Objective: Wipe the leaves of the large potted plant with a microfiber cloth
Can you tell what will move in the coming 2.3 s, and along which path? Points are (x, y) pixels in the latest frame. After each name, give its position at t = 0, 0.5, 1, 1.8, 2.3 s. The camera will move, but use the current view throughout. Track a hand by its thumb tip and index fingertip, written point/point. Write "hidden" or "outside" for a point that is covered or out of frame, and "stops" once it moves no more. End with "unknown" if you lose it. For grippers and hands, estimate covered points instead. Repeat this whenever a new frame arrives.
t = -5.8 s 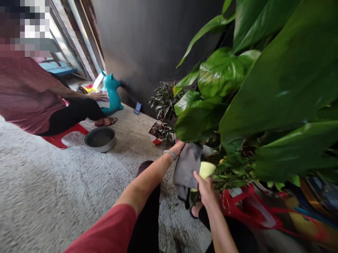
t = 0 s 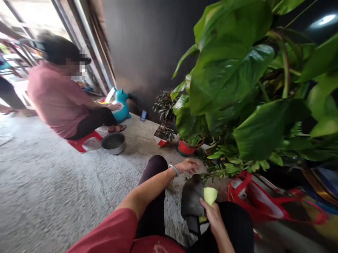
grey and yellow-green microfiber cloth: (195, 200) (210, 202) (237, 191) (217, 141) (270, 114)
left hand: (201, 168)/(200, 167) (196, 183)/(193, 181) (209, 160)/(208, 154) (198, 121)/(196, 116) (203, 105)/(201, 104)
right hand: (200, 197)/(200, 202) (213, 209)/(211, 197) (252, 199)/(255, 181) (229, 140)/(235, 146) (273, 122)/(278, 134)

